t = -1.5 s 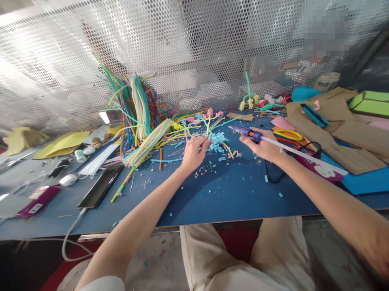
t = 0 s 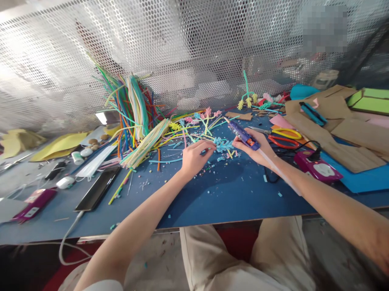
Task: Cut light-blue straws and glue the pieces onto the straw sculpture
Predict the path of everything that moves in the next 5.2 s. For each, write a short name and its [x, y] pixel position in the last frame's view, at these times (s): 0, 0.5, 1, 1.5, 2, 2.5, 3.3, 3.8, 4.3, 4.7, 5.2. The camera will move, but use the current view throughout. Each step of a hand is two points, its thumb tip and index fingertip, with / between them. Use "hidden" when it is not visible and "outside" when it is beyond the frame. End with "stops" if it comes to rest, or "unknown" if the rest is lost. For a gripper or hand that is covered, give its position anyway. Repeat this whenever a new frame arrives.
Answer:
purple hot glue gun: [246, 137] [247, 138] [256, 126] [251, 142] [251, 142] [251, 142] [250, 137] [247, 140] [243, 144] stops
light-blue flower sprig: [220, 143] [221, 144] [220, 142] [217, 143] [218, 142] [218, 142] [205, 129] [217, 137] [219, 140] [218, 140] [221, 141]
small light-blue cut piece: hidden hidden hidden hidden hidden hidden hidden hidden [223, 155] [230, 143] [231, 140]
left hand: [214, 149]/[216, 151] [217, 150]/[218, 147] [213, 147]/[213, 145] [212, 147]/[212, 144] [213, 147]/[213, 145] [213, 147]/[213, 145] [199, 137]/[198, 136] [207, 143]/[206, 142] [210, 144]/[209, 144] [209, 144]/[209, 144] [212, 147]/[213, 145]
right hand: [234, 144]/[237, 143] [234, 145]/[239, 142] [248, 130]/[242, 141] [241, 149]/[249, 153] [240, 149]/[253, 155] [240, 148]/[255, 155] [242, 142]/[250, 141] [231, 154]/[231, 155] [225, 156]/[227, 158] [233, 143]/[232, 141] [236, 142]/[236, 135]

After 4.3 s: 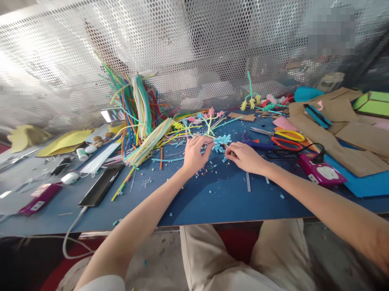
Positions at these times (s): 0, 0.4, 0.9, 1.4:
small light-blue cut piece: [226, 155] [233, 143] [234, 140] hidden
right hand: [227, 156]/[229, 158] [236, 143]/[235, 141] [239, 142]/[240, 135] [243, 141]/[238, 136]

